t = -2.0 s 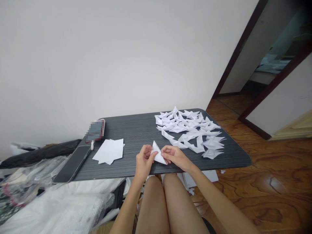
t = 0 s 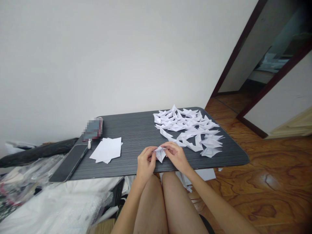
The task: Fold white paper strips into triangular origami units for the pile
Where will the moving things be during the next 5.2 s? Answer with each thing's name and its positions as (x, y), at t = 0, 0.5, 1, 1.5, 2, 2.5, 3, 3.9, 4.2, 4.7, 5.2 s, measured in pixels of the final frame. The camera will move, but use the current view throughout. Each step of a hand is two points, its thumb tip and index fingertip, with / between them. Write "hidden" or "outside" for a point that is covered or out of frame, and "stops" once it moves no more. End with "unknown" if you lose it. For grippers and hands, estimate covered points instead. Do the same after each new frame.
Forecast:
left hand: (156, 153)/(159, 148) (157, 154)/(158, 153) (160, 156)/(161, 150) (160, 157)/(160, 151) (159, 153)/(160, 155) (159, 147)/(160, 152) (161, 159)/(164, 152) stops
right hand: (164, 149)/(161, 147) (165, 152)/(161, 154) (161, 150)/(160, 150) (161, 149)/(161, 151) (161, 149)/(163, 157) (161, 152)/(161, 155) (162, 149)/(160, 148) (164, 155)/(160, 152) (164, 156)/(159, 151) (166, 157)/(160, 157) (165, 157)/(160, 158)

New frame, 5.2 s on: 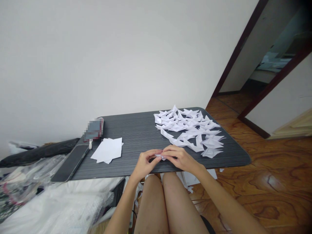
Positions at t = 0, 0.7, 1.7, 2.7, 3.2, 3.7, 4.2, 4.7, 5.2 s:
folded white paper boat: (161, 157) (160, 157) (161, 158) (160, 159) (161, 158) (160, 157) (159, 158) (156, 160) (159, 165)
left hand: (161, 158)/(164, 153) (162, 158)/(164, 154) (160, 160)/(163, 159) (153, 157)/(155, 159) (153, 156)/(153, 158) (153, 155)/(152, 157) (152, 156)/(153, 153) (149, 156)/(155, 157) (153, 179)/(159, 166)
right hand: (166, 157)/(160, 158) (165, 156)/(161, 158) (163, 160)/(160, 159) (160, 156)/(164, 158) (160, 154)/(162, 154) (163, 156)/(166, 157) (165, 155)/(164, 151) (167, 165)/(157, 161) (168, 177)/(160, 165)

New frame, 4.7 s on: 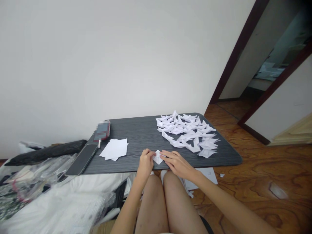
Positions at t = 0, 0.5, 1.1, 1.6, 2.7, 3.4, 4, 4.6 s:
folded white paper boat: (158, 157) (160, 162) (162, 156) (165, 154) (165, 153) stops
left hand: (152, 154)/(157, 156) (155, 173)/(160, 162) (160, 159)/(163, 159) (161, 152)/(162, 151) (161, 155)/(164, 152) (160, 152)/(162, 157) (165, 155)/(164, 150) (162, 154)/(164, 148)
right hand: (168, 162)/(159, 158) (168, 172)/(161, 161) (166, 157)/(162, 159) (166, 152)/(160, 151) (167, 148)/(163, 151) (167, 147)/(163, 151) (165, 152)/(161, 143) (170, 150)/(164, 148)

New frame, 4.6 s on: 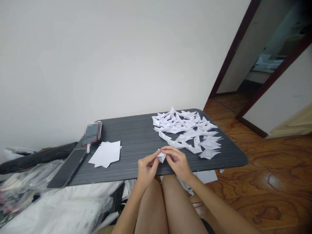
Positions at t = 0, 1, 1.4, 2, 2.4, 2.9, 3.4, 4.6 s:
left hand: (159, 159)/(161, 152) (159, 155)/(162, 153) (158, 156)/(162, 154) (154, 153)/(156, 149) (158, 157)/(163, 150) (157, 160)/(163, 155) stops
right hand: (167, 155)/(160, 153) (163, 153)/(160, 153) (163, 153)/(160, 153) (165, 149)/(163, 150) (166, 149)/(162, 150) (165, 147)/(162, 149) (167, 156)/(159, 154) (169, 157)/(165, 159)

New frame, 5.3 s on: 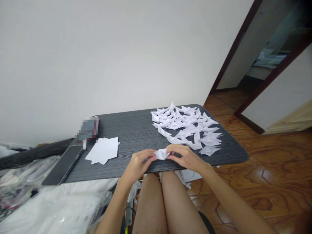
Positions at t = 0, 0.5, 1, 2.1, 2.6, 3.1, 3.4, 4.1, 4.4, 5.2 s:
folded white paper boat: (161, 154) (161, 156) (161, 154) (162, 151) (162, 149) (160, 148) (159, 148) (161, 149) (161, 151) (160, 148)
left hand: (155, 159)/(158, 158) (156, 160)/(158, 159) (159, 159)/(159, 157) (159, 156)/(161, 157) (159, 153)/(158, 153) (158, 150)/(153, 144) (160, 150)/(157, 144) (162, 152)/(163, 155) (162, 153)/(163, 158) (157, 148)/(157, 156)
right hand: (169, 157)/(166, 155) (168, 159)/(164, 159) (166, 158)/(166, 156) (167, 155)/(167, 157) (165, 153)/(169, 151) (164, 149)/(170, 147) (164, 145)/(169, 144) (161, 151)/(161, 149) (162, 149)/(163, 153) (165, 141)/(167, 152)

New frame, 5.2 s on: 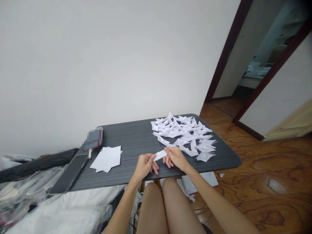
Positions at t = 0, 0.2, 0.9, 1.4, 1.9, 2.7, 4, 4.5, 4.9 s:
folded white paper boat: (160, 155) (159, 153) (160, 152) (164, 158) (183, 151) (179, 149) (179, 149) (179, 149) hidden
white paper sheet: (108, 158) (108, 158) (108, 158) (108, 158) (108, 158) (108, 158) (162, 156) (164, 165) (160, 159)
left hand: (157, 154)/(157, 162) (148, 151)/(150, 157) (153, 157)/(154, 155) (157, 157)/(158, 160) (174, 149)/(175, 151) (151, 155)/(152, 151) (153, 157)/(153, 155) (151, 155)/(154, 154) (156, 159)/(160, 157)
right hand: (163, 148)/(166, 158) (166, 146)/(168, 157) (167, 147)/(168, 156) (172, 158)/(166, 152) (199, 156)/(194, 157) (204, 159)/(198, 163) (166, 154)/(164, 157) (169, 162)/(163, 160) (175, 153)/(168, 144)

